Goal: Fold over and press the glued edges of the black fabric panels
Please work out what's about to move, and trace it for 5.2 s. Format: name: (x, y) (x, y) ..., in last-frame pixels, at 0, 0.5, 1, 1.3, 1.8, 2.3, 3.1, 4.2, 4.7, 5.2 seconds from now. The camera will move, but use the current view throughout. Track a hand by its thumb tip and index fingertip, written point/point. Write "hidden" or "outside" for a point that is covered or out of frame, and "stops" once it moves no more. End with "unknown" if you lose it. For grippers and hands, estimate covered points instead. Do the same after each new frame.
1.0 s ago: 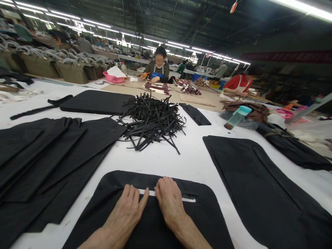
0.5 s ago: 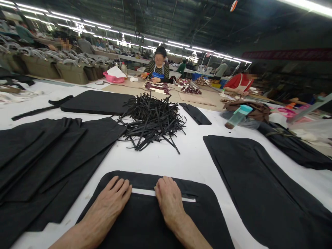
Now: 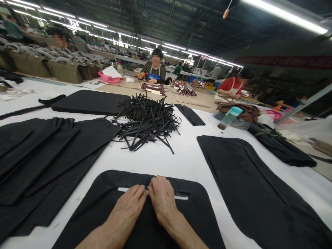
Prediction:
black fabric panel with slit: (145, 216) (149, 215) (148, 213) (149, 213) (148, 214) (150, 216) (153, 213) (157, 212) (155, 212) (151, 214)
left hand: (130, 201)/(144, 192) (128, 202)/(146, 191) (133, 202)/(146, 192) (131, 203)/(146, 192) (135, 202)/(149, 191) (150, 201)/(161, 192) (159, 200)/(170, 190) (166, 199)/(181, 192) (167, 200)/(181, 192) (172, 201)/(184, 193)
right hand: (153, 187)/(151, 190) (173, 192)/(170, 191) (178, 194)/(175, 192) (177, 192)/(177, 195) (178, 188)/(176, 192) (180, 187)/(177, 191) (185, 192)/(185, 195) (195, 188)/(194, 190) (189, 196)/(190, 195) (192, 197)/(191, 194)

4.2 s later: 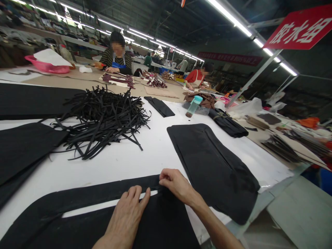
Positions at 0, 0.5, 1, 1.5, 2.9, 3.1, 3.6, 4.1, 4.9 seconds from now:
black fabric panel with slit: (119, 224) (118, 224) (114, 228) (112, 229) (112, 231) (114, 231) (115, 231) (113, 233) (93, 244)
left hand: (132, 204)/(149, 189) (133, 204)/(150, 189) (138, 203)/(153, 189) (93, 216)/(114, 199) (101, 215)/(127, 195) (104, 214)/(129, 195) (120, 207)/(141, 191) (92, 218)/(116, 199) outside/(78, 233)
right hand: (162, 181)/(161, 184) (158, 191)/(158, 190) (160, 190)/(159, 188) (160, 190)/(160, 188) (142, 196)/(142, 195) (152, 193)/(152, 193) (148, 192)/(150, 193) (155, 189)/(159, 189) (73, 218)/(69, 223)

